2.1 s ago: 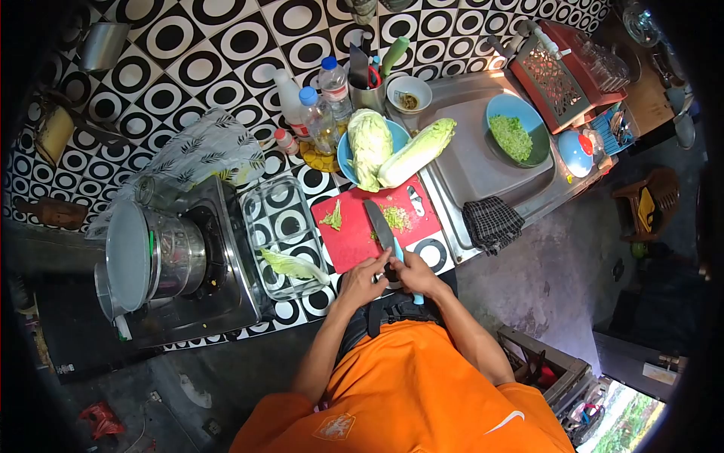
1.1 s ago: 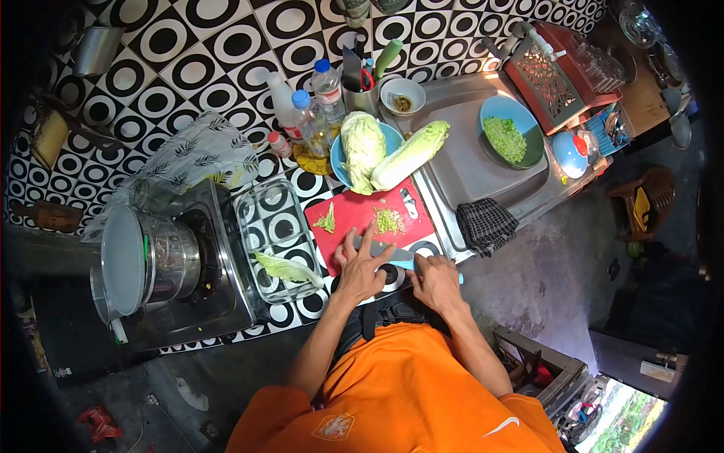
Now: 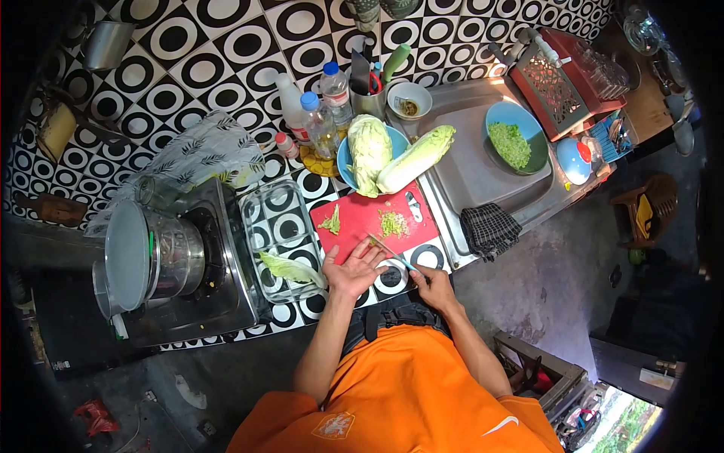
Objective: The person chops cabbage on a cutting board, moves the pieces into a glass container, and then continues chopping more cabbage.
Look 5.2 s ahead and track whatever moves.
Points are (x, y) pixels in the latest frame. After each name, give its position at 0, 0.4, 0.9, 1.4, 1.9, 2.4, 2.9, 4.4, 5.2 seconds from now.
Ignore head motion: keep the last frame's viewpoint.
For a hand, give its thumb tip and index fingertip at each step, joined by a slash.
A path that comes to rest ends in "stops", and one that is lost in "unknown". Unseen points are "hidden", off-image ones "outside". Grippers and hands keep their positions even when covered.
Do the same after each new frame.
kitchen knife with light blue handle: (397, 257) (388, 265) (400, 253) (420, 266) (415, 265) (428, 281) (408, 250) (386, 259) (389, 248)
thin cabbage strip: hidden hidden hidden hidden hidden hidden hidden (334, 209) (351, 232)
left hand: (338, 244)/(372, 237) (334, 241)/(345, 235) (355, 249)/(356, 239) (387, 248)/(378, 224) (400, 260)/(402, 247) (332, 225)/(376, 218) (329, 241)/(372, 237) (335, 213)/(333, 210) (354, 233)/(349, 231)
right hand: (413, 272)/(413, 266) (409, 279)/(410, 280) (415, 271)/(419, 276) (436, 273)/(426, 290) (429, 283)/(434, 266) (433, 291)/(433, 279) (418, 271)/(419, 266) (404, 277)/(405, 272) (404, 267)/(404, 266)

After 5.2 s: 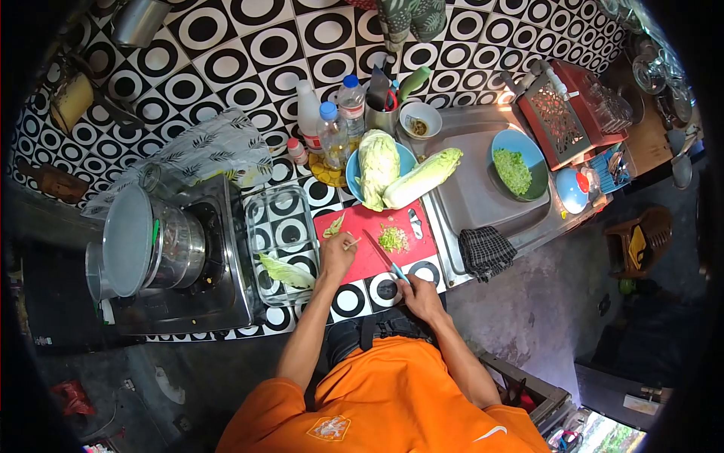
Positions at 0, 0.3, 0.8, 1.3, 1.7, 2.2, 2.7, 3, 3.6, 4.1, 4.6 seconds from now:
thin cabbage strip: (353, 242) (360, 245) (360, 247) (366, 254) (373, 255) stops
left hand: (356, 244)/(351, 242) (363, 248)/(360, 242) (349, 232)/(349, 216) (365, 258)/(366, 252) (370, 258)/(370, 254) (372, 260)/(372, 257) (372, 257)/(370, 255) (372, 259)/(375, 256) stops
right hand: (402, 281)/(402, 280) (400, 284)/(401, 283) (402, 285)/(403, 285) (402, 281)/(405, 284) (396, 280)/(405, 281) (388, 271)/(397, 274) (392, 280)/(401, 281) (389, 273)/(397, 276) (391, 281)/(402, 282) (392, 289)/(403, 279) (388, 275)/(396, 275)

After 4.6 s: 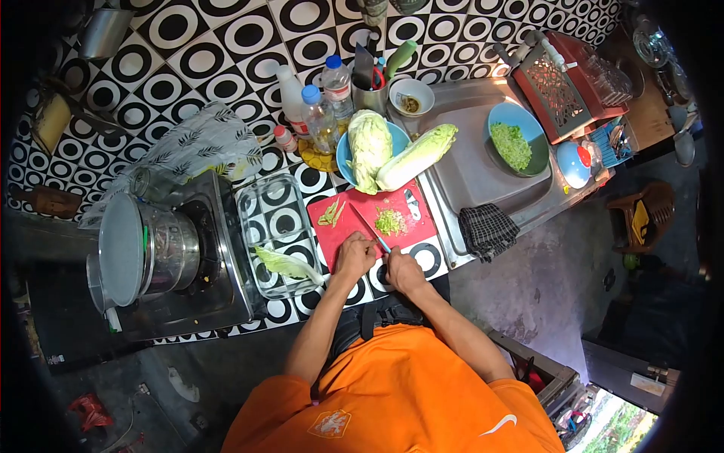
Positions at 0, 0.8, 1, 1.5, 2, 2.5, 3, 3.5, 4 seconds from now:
right hand: (387, 260)/(395, 260) (385, 259)/(394, 259) (389, 268)/(398, 262) (386, 258)/(394, 259) (390, 273)/(401, 268) (390, 267)/(398, 263) (385, 260)/(395, 260) (391, 278)/(401, 268) (387, 276)/(398, 265)

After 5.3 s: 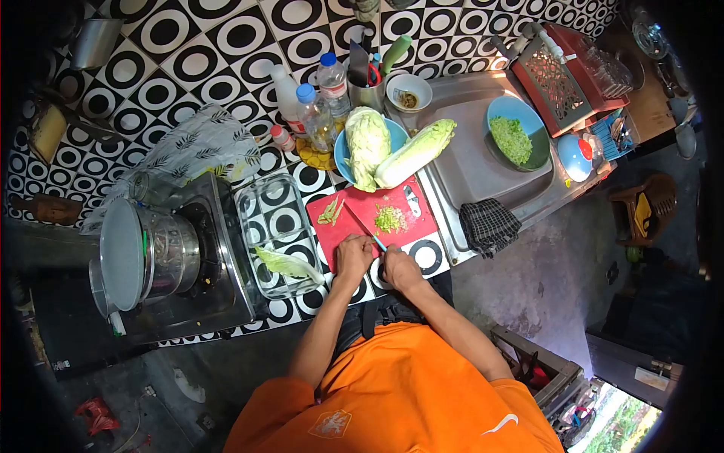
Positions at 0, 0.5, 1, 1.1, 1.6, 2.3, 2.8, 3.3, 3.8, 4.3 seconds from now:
right hand: (384, 262)/(393, 257) (388, 277)/(399, 267) (390, 270)/(399, 265) (392, 273)/(401, 268) (388, 266)/(397, 259) (385, 262)/(394, 260) (388, 277)/(397, 267) (385, 278)/(396, 263) (382, 260)/(392, 259) (383, 274)/(394, 264)

